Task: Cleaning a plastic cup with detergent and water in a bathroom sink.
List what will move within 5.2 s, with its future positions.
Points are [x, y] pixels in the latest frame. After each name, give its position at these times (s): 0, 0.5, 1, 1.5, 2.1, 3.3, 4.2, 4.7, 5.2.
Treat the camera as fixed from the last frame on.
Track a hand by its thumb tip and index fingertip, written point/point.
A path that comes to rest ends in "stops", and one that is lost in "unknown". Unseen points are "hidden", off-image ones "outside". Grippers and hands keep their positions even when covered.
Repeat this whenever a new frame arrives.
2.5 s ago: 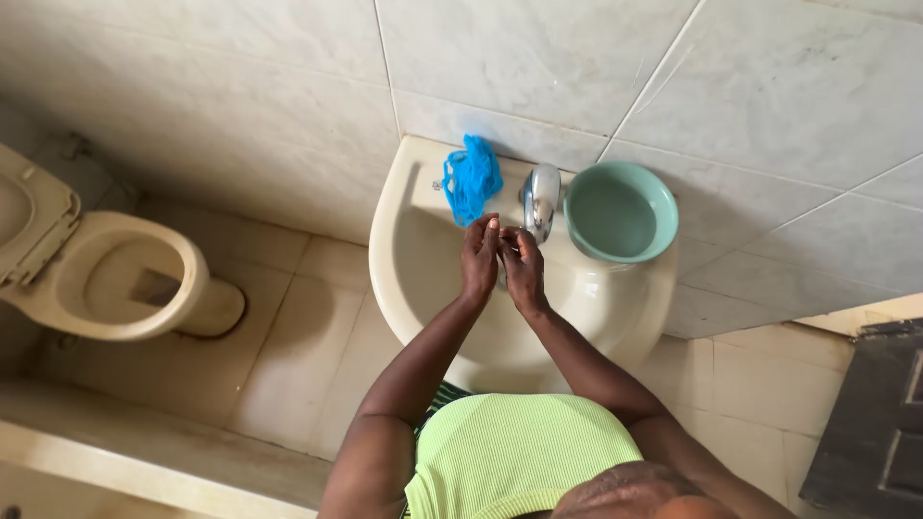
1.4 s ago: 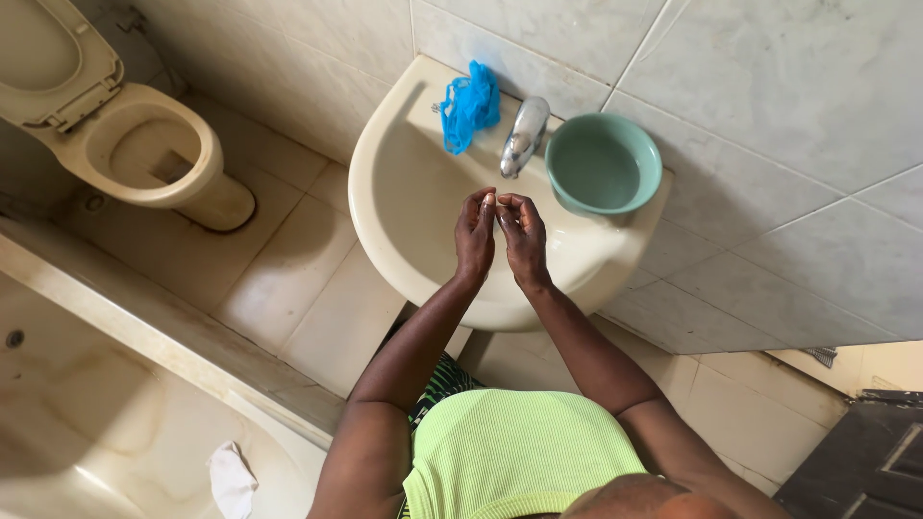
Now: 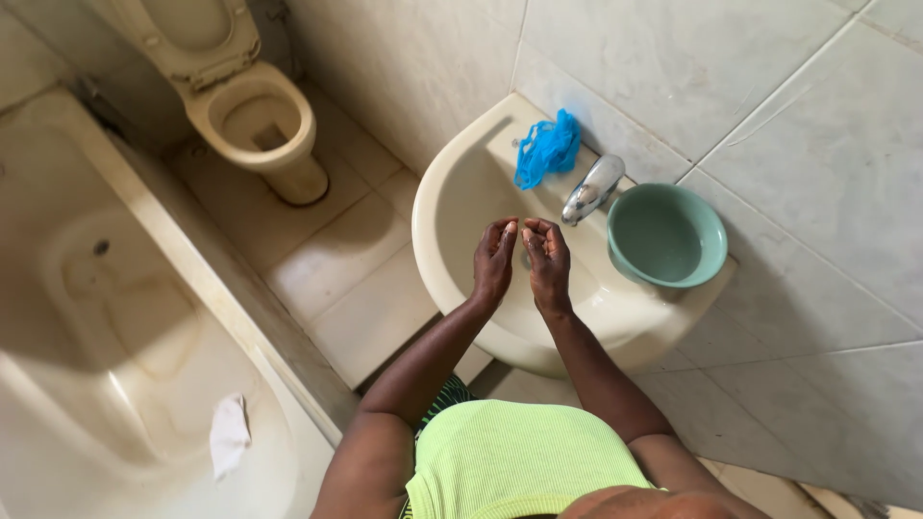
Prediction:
left hand: [511, 227]/[515, 221] [519, 254]/[521, 245] [515, 291]/[517, 278] [495, 328]/[496, 311] [424, 394]/[426, 373] outside outside outside outside
right hand: [528, 232]/[527, 223] [536, 258]/[532, 244] [535, 297]/[528, 281] [512, 332]/[505, 315] [437, 397]/[429, 380] outside outside outside outside

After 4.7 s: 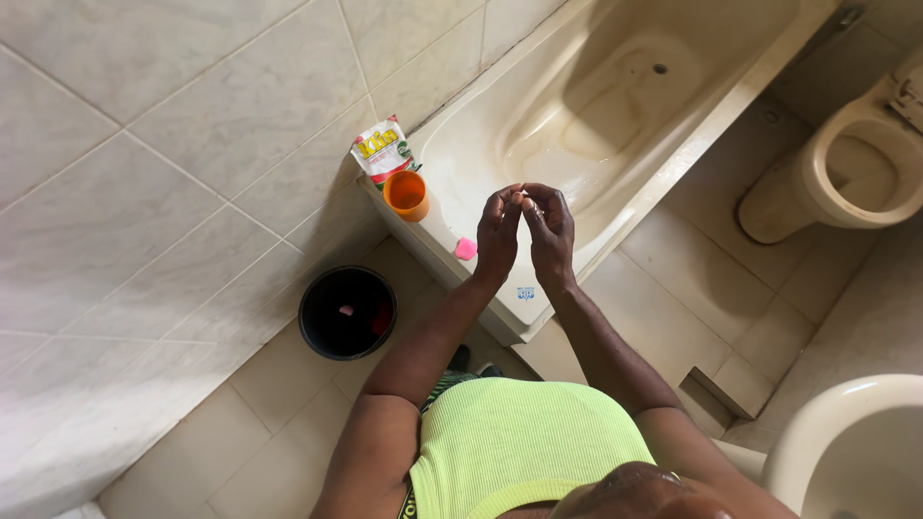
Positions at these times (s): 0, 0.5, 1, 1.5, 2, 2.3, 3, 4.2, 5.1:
left hand: [515, 197]/[522, 189] [465, 190]/[471, 183] [423, 176]/[430, 170] [411, 169]/[419, 164] [417, 157]/[423, 153] [417, 150]/[422, 146] [399, 158]/[404, 156] [405, 202]/[395, 199] [404, 198]/[409, 197]
right hand: [526, 201]/[526, 189] [476, 195]/[474, 183] [433, 177]/[433, 167] [421, 170]/[423, 162] [426, 156]/[426, 148] [431, 151]/[430, 143] [423, 152]/[425, 147] [427, 199]/[439, 186] [424, 192]/[424, 191]

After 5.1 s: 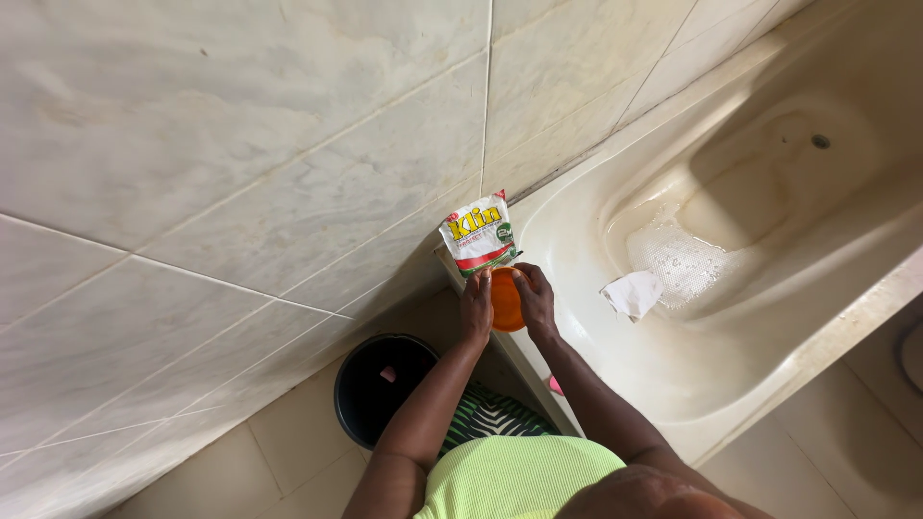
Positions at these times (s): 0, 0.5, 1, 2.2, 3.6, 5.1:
orange plastic cup: [506, 298] [571, 303] [750, 386] outside outside outside
left hand: [485, 272]/[490, 267] [503, 254]/[516, 245] [533, 258]/[556, 244] [671, 269]/[665, 253] [779, 316]/[771, 313] outside
right hand: [516, 271]/[514, 267] [562, 257]/[553, 250] [623, 260]/[608, 250] [793, 280]/[751, 274] [886, 413]/[786, 364] outside

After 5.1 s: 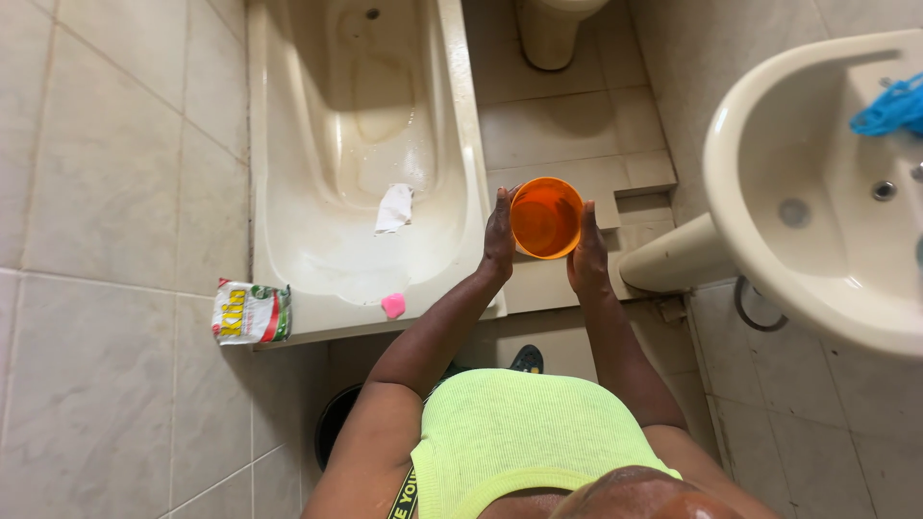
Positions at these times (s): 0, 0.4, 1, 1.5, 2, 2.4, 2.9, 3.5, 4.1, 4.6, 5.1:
orange plastic cup: [547, 219] [606, 218] [664, 197] [694, 184] [703, 158] [697, 121] [680, 76] outside outside outside outside
left hand: [500, 191]/[524, 186] [565, 184]/[588, 184] [628, 157]/[641, 165] [657, 142]/[671, 154] [667, 117]/[680, 130] [661, 77]/[678, 94] [647, 27]/[664, 50] outside outside outside outside
right hand: [595, 205]/[562, 198] [661, 205]/[631, 197] [729, 184]/[692, 176] [765, 171]/[723, 160] [778, 143]/[736, 136] [773, 104]/[727, 100] [751, 56]/[709, 54] outside outside outside outside

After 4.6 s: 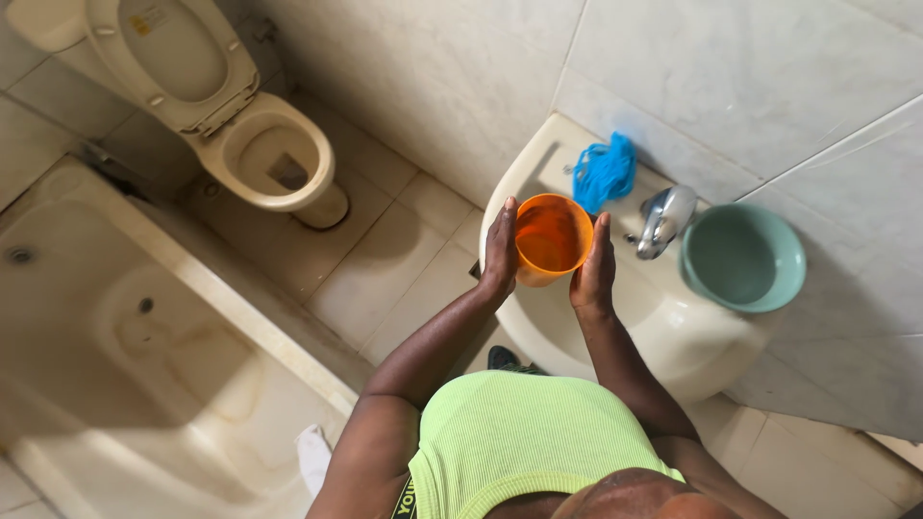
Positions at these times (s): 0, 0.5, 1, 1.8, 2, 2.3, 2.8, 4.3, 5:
orange plastic cup: [551, 238] [574, 212] [566, 198] [566, 191] [568, 193] [564, 197] [549, 207] [571, 226] [550, 218]
left hand: [506, 203]/[519, 201] [533, 174]/[552, 185] [542, 151]/[563, 164] [552, 151]/[569, 157] [557, 154]/[575, 160] [557, 157]/[575, 164] [563, 149]/[574, 159] [576, 152]/[586, 164] [565, 150]/[573, 164]
right hand: [613, 220]/[577, 209] [630, 193]/[604, 183] [620, 189]/[600, 178] [610, 186]/[592, 176] [609, 192]/[597, 184] [593, 194]/[591, 188] [559, 207]/[579, 200] [555, 233]/[605, 213] [564, 213]/[567, 212]

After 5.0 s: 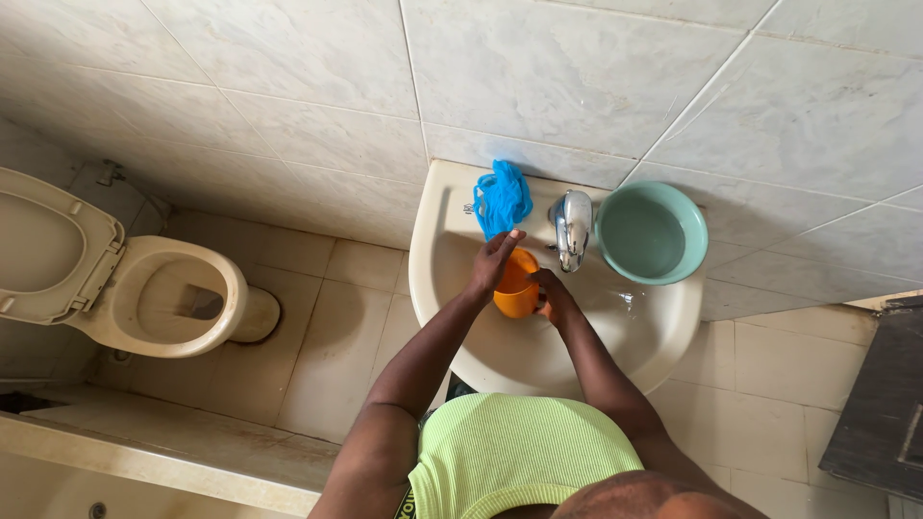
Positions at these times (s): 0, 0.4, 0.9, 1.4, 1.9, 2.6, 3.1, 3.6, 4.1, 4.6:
orange plastic cup: [518, 284] [515, 283] [513, 295] [512, 306] [509, 321] [507, 322] [493, 327] [483, 323] [443, 332] [378, 358]
left hand: [514, 233]/[522, 236] [510, 238]/[514, 236] [507, 250]/[510, 246] [501, 266]/[505, 260] [496, 282]/[497, 275] [489, 287]/[491, 278] [469, 293]/[474, 284] [433, 307]/[447, 291] [386, 327]/[415, 313] [322, 357]/[354, 338]
right hand: [530, 276]/[529, 268] [529, 276]/[528, 268] [531, 289]/[530, 279] [528, 298]/[528, 289] [523, 312]/[519, 300] [520, 314]/[514, 300] [508, 315]/[500, 302] [509, 312]/[500, 298] [469, 327]/[451, 307] [403, 407]/[374, 341]

